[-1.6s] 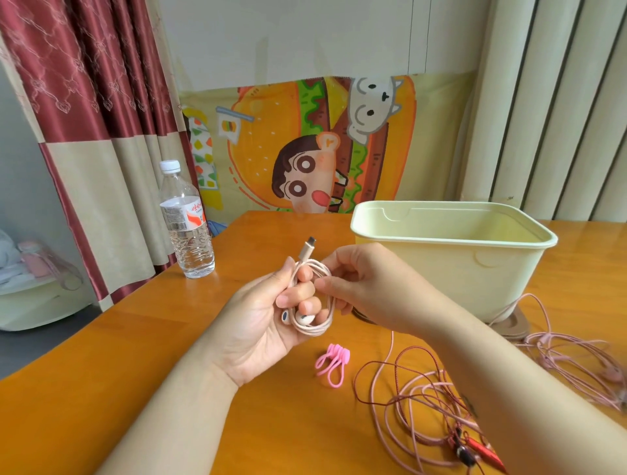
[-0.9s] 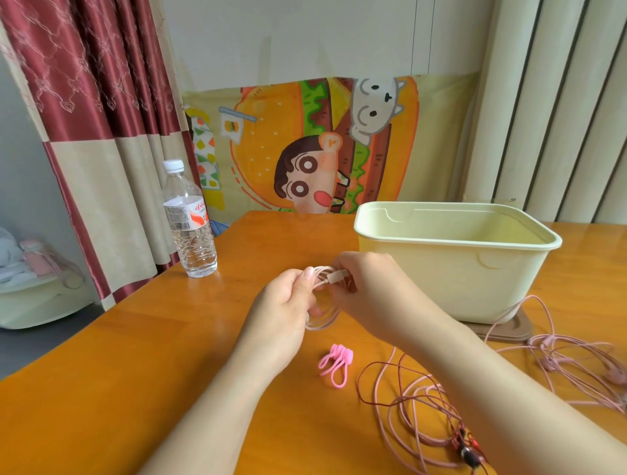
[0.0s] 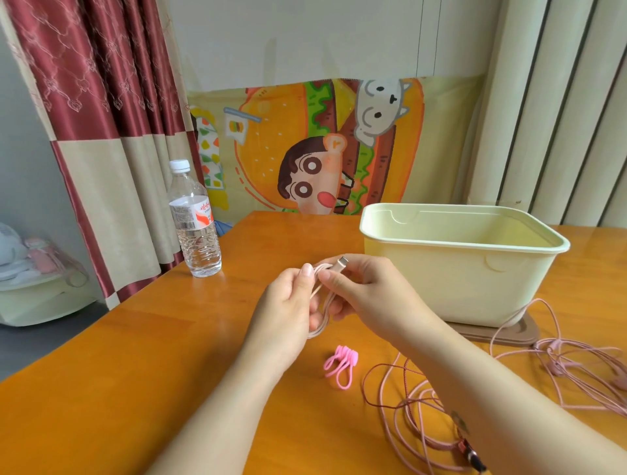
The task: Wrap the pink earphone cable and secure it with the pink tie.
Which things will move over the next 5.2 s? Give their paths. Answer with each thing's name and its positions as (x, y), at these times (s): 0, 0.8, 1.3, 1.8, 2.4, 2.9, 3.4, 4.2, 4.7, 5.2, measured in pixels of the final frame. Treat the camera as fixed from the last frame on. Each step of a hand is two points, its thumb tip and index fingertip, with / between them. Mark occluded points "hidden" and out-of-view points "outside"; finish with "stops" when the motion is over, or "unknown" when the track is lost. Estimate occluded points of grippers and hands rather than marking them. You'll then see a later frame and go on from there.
pale pink coiled earphones: (323, 298) (324, 290) (328, 289) (325, 292) (333, 316) (324, 307) (317, 298) (320, 299) (323, 297) (326, 284)
pink magnetic cable tie: (346, 368) (346, 368) (346, 368) (346, 368) (347, 366) (346, 350) (343, 335) (349, 331) (355, 306) (347, 304)
pink magnetic cable tie: (335, 359) (335, 359) (335, 359) (335, 359) (337, 365) (336, 347) (334, 332) (339, 325) (321, 340) (321, 340)
left hand: (307, 259)/(324, 287) (329, 284)/(348, 271) (335, 280)/(345, 303) (327, 299)/(327, 319) (336, 322)/(341, 342) (329, 308)/(338, 326) (323, 298)/(333, 316) (329, 299)/(342, 315) (323, 301)/(327, 318) (339, 277)/(348, 305)
right hand: (319, 271)/(313, 282) (328, 267)/(326, 274) (332, 265)/(328, 273) (329, 284)/(325, 290) (339, 363)/(345, 352) (340, 348)/(339, 334) (335, 330)/(335, 321) (333, 326)/(346, 326) (347, 301)/(354, 295) (332, 293)/(339, 292)

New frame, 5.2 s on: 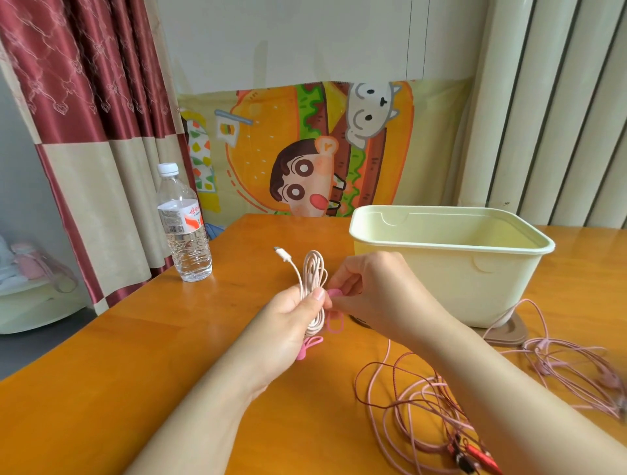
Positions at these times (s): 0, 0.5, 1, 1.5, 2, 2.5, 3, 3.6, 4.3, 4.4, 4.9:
pale pink coiled earphones: (313, 288) (275, 285) (308, 346) (306, 355) (317, 348) (322, 309) (321, 282) (327, 283) (361, 351) (359, 349) (301, 318)
pink magnetic cable tie: (335, 308) (320, 279) (342, 331) (326, 331) (333, 345) (307, 297) (320, 287) (321, 301) (353, 331) (352, 328) (315, 281)
left hand: (326, 281)/(336, 309) (284, 278)/(302, 285) (336, 321)/(341, 335) (332, 329)/(332, 347) (343, 328)/(334, 354) (331, 304)/(333, 313) (316, 282)/(318, 279) (319, 293)/(318, 290) (367, 344)/(358, 345) (360, 340)/(353, 337) (325, 294)/(334, 294)
right hand: (321, 296)/(327, 296) (330, 271)/(347, 267) (317, 308)/(316, 306) (304, 312)/(302, 310) (322, 329)/(318, 329) (326, 306)/(326, 304) (326, 296)/(319, 268) (324, 316)/(310, 327) (352, 331)/(344, 327) (347, 329)/(342, 323) (314, 278)/(311, 281)

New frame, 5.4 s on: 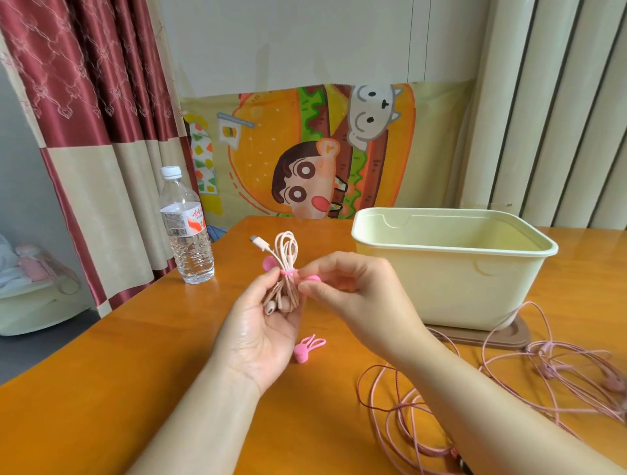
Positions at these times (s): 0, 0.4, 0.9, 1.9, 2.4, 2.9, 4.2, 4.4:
pale pink coiled earphones: (285, 274) (301, 278) (309, 290) (299, 292) (298, 283) (304, 283) (313, 312) (322, 315)
pink magnetic cable tie: (291, 273) (307, 277) (313, 288) (315, 282) (318, 280) (319, 276) (324, 289) (334, 319)
left hand: (286, 265)/(296, 263) (303, 272)/(314, 262) (318, 282)/(332, 280) (307, 269)/(327, 285) (312, 278)/(322, 274) (317, 281)/(321, 265) (325, 292)/(337, 290) (350, 320)/(339, 282)
right hand: (300, 286)/(296, 279) (311, 276)/(312, 271) (316, 287)/(316, 288) (316, 282)/(317, 281) (313, 284)/(316, 283) (317, 278)/(326, 257) (316, 297)/(321, 294) (315, 300)/(315, 264)

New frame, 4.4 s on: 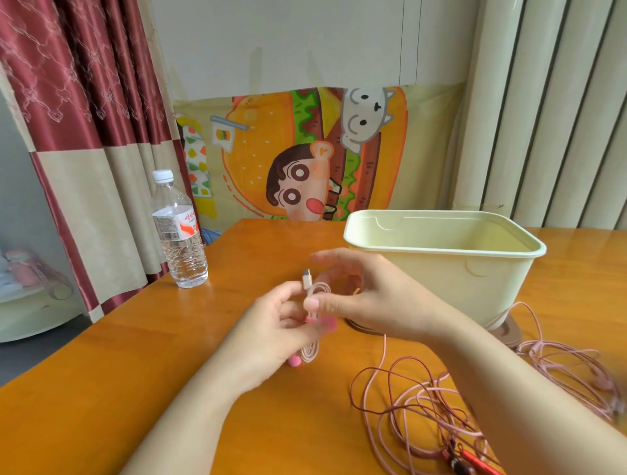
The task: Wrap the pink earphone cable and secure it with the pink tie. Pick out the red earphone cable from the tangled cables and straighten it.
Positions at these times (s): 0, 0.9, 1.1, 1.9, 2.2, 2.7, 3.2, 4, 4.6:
red earphones: (427, 417) (427, 417) (427, 417) outside outside outside outside outside (509, 317)
long pink earphones: (541, 367) (541, 367) (541, 367) (494, 403) (499, 389) (551, 469) outside (524, 409) (514, 406)
left hand: (342, 323)/(331, 285) (383, 367)/(394, 357) (382, 363)/(396, 357) (384, 334)/(407, 340) (366, 299)/(384, 293) (419, 447)/(449, 474) (389, 399)/(412, 414) (424, 436)/(417, 437) (422, 431)/(419, 408)
right hand: (306, 303)/(306, 267) (416, 254)/(413, 251) (444, 367)/(438, 370) (533, 317)/(532, 328) (540, 302)/(537, 310) (615, 464)/(540, 416) (480, 453)/(464, 449) (457, 471)/(413, 400) (513, 221)/(491, 239)

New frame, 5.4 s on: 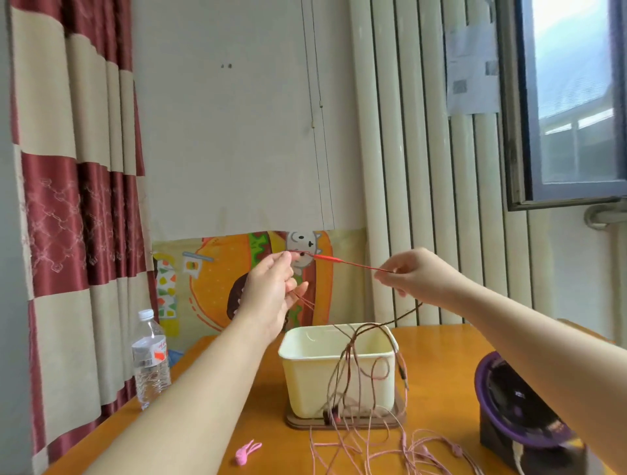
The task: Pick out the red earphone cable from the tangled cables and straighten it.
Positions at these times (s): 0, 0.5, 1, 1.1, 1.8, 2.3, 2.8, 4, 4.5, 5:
red earphones: (358, 328) (351, 316) (339, 347) (342, 346) (334, 325) (286, 320) (236, 453) (319, 443) (317, 398) (307, 381)
long pink earphones: (382, 441) (389, 446) (376, 468) (376, 468) (376, 468) (376, 468) (376, 468) outside (376, 465) (376, 465)
left hand: (287, 254)/(300, 255) (253, 288)/(263, 287) (262, 319)/(252, 364) (264, 320)/(252, 355) (296, 293)/(293, 309) (250, 274)/(260, 293) (230, 371)/(242, 386) (303, 436)/(309, 437) (276, 363)/(292, 376) (253, 416)/(273, 417)
right hand: (376, 274)/(375, 280) (430, 280)/(408, 284) (425, 304)/(448, 328) (428, 289)/(432, 316) (398, 257)/(385, 281) (321, 232)/(310, 261) (267, 409)/(264, 403) (380, 451)/(387, 445) (283, 375)/(288, 379) (305, 321)/(302, 328)

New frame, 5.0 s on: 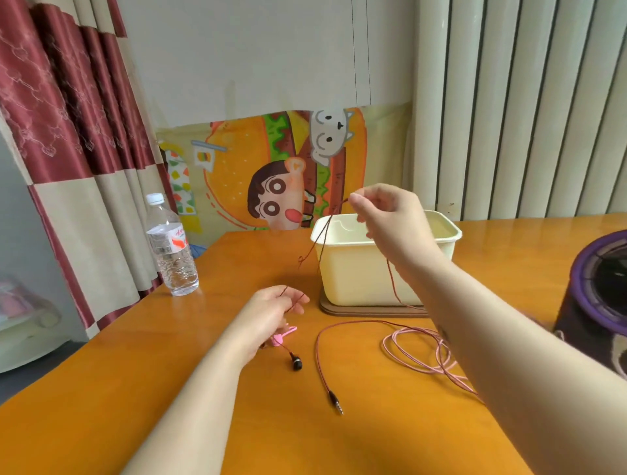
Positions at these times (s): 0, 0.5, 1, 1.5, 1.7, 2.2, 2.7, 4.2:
red earphones: (353, 264) (334, 312) (331, 318) (324, 293) (323, 291) (328, 328) (331, 304) (362, 293)
left hand: (287, 300)/(310, 302) (295, 282)/(309, 282) (312, 286)/(320, 291) (276, 263)/(290, 274) (273, 267)/(291, 280) (300, 276)/(309, 277) (290, 275)/(294, 281) (307, 290)/(312, 285)
right hand: (352, 189)/(347, 200) (321, 249)/(330, 262) (323, 269)/(327, 277) (339, 259)/(342, 266) (344, 254)/(346, 262) (318, 263)/(307, 260) (309, 260)/(308, 280) (345, 226)/(338, 244)

